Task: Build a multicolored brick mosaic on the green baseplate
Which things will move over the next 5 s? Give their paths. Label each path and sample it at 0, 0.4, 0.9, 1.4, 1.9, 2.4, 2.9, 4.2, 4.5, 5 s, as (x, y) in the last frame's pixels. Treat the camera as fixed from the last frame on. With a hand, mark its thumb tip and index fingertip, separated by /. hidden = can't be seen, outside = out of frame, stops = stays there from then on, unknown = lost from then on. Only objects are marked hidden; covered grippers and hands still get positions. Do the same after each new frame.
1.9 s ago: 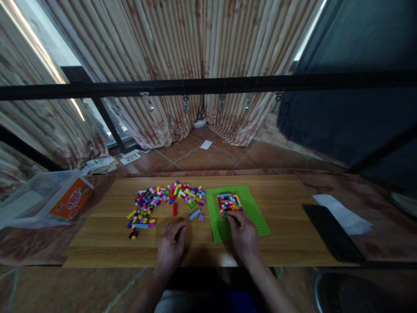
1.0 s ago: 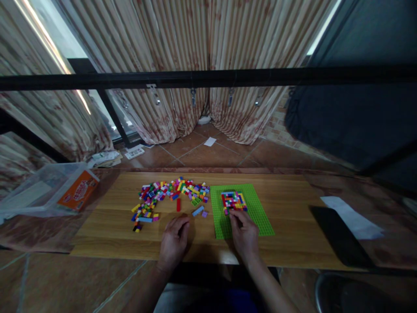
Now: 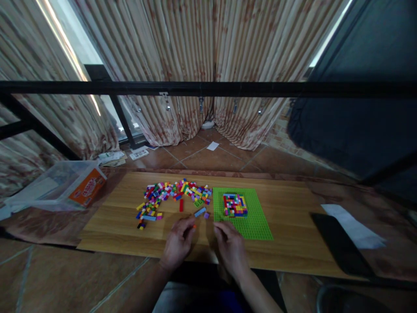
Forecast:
small red brick: (194, 227) (196, 228) (218, 221) (230, 211) (230, 210) (230, 209) (229, 208) hidden hidden hidden
left hand: (194, 229)/(197, 221) (196, 232)/(199, 221) (197, 232)/(199, 222) (196, 231)/(200, 224) (195, 230)/(199, 226) (216, 244)/(223, 230) (217, 242)/(223, 231) (171, 236)/(175, 222) (140, 213)/(132, 206) (164, 211)/(159, 199)
right hand: (218, 229)/(212, 225) (200, 230)/(194, 227) (220, 222)/(215, 221) (232, 213)/(229, 211) (233, 211)/(230, 210) (233, 208)/(230, 209) (231, 209)/(228, 210) (211, 204)/(207, 200) (205, 207)/(201, 205) (179, 204)/(174, 197)

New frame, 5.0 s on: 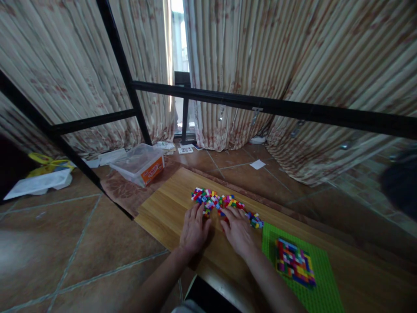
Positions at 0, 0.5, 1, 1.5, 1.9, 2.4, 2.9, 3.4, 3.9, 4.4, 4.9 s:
handful of small colorful bricks: hidden hidden hidden hidden hidden hidden (198, 226) (190, 236) (192, 239) (198, 234) (185, 237)
left hand: (208, 219)/(206, 205) (219, 230)/(224, 221) (211, 219)/(215, 213) (206, 222)/(209, 220) (203, 219)/(206, 217) (203, 218)/(205, 214) (199, 217)/(201, 217) (191, 227)/(194, 228) (194, 227)/(197, 228) (195, 223)/(201, 227) (187, 227)/(190, 228)
right hand: (225, 220)/(220, 210) (230, 222)/(225, 221) (220, 215)/(217, 210) (226, 212)/(223, 209) (223, 210)/(221, 212) (224, 214)/(221, 216) (219, 225)/(215, 228) (217, 228)/(213, 230) (220, 227)/(218, 229) (205, 223)/(201, 226) (206, 227)/(203, 226)

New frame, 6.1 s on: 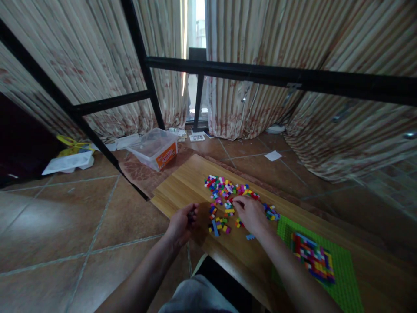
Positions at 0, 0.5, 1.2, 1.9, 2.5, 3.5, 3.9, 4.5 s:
handful of small colorful bricks: (191, 218) (196, 224) (201, 226) (203, 228) (191, 220) (204, 220) (211, 226) (195, 223)
small light blue brick: hidden hidden hidden hidden hidden (225, 204) (220, 217) hidden
left hand: (195, 206)/(198, 206) (202, 212)/(204, 214) (207, 211)/(209, 218) (210, 216)/(208, 223) (194, 209)/(197, 212) (210, 207)/(210, 214) (221, 214)/(218, 226) (200, 214)/(201, 215)
right hand: (235, 202)/(231, 204) (228, 204)/(225, 207) (225, 208)/(223, 211) (210, 224)/(203, 223) (217, 198)/(214, 198) (228, 205)/(224, 204) (221, 220)/(215, 217) (254, 218)/(248, 210)

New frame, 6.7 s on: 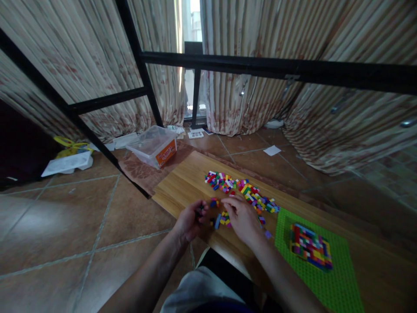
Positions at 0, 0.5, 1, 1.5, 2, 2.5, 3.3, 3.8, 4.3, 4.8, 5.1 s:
handful of small colorful bricks: (199, 214) (207, 225) (206, 223) (205, 221) (206, 222) (206, 223) (206, 218) (213, 221) (212, 215) (212, 217) (214, 218)
left hand: (203, 201)/(205, 205) (211, 218)/(211, 226) (233, 212)/(232, 219) (209, 209)/(211, 214) (221, 211)/(220, 220) (212, 210)/(210, 218) (207, 203)/(212, 211) (217, 207)/(216, 219) (215, 208)/(217, 210) stops
right hand: (226, 204)/(219, 204) (226, 213)/(222, 215) (244, 210)/(241, 209) (216, 204)/(217, 203) (222, 217)/(215, 214) (212, 215)/(206, 216) (218, 204)/(212, 208) (218, 211)/(212, 216) (231, 193)/(223, 192) (232, 191)/(229, 192) (231, 192)/(229, 193)

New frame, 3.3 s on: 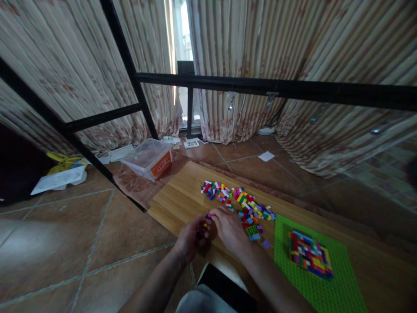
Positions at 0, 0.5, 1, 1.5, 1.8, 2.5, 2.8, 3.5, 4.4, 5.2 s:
handful of small colorful bricks: (203, 230) (210, 233) (209, 227) (210, 229) (212, 230) (215, 235) (209, 233) (209, 226) hidden outside
small pink brick: hidden hidden hidden hidden hidden hidden hidden (223, 202) (251, 262) outside
left hand: (204, 215)/(209, 223) (214, 219)/(213, 231) (213, 219)/(214, 221) (213, 219)/(214, 223) (214, 217)/(216, 223) (220, 220)/(218, 227) (216, 220)/(216, 224) (212, 214)/(215, 221) (253, 256)/(248, 275) outside
right hand: (215, 215)/(209, 219) (215, 222)/(210, 228) (227, 203)/(220, 202) (229, 200)/(226, 202) (228, 201)/(226, 202) (223, 220)/(217, 224) (214, 225)/(207, 225) (224, 203)/(226, 203) (251, 264)/(244, 268) outside/(342, 309)

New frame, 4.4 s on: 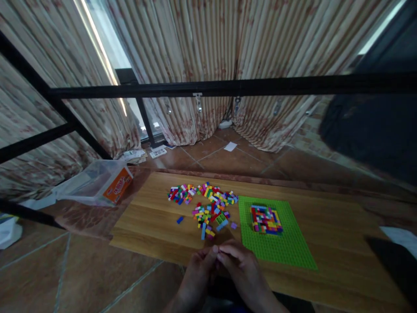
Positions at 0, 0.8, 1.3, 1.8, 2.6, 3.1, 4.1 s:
handful of small colorful bricks: hidden (255, 296) (241, 251) (246, 238) (247, 239) (248, 241) (246, 245)
small pink brick: (218, 251) (300, 268) (275, 234) (266, 228) (264, 227) (264, 228) hidden
left hand: (218, 246)/(219, 264) (267, 276)/(262, 287) (247, 235)/(245, 243) (252, 224)/(250, 236) (252, 224)/(252, 237) (251, 225)/(252, 240) (256, 235)/(250, 243)
right hand: (218, 253)/(214, 260) (303, 271)/(291, 255) (280, 237)/(271, 232) (271, 230)/(263, 228) (266, 226)/(264, 228) (268, 231)/(261, 227) (258, 240)/(250, 234)

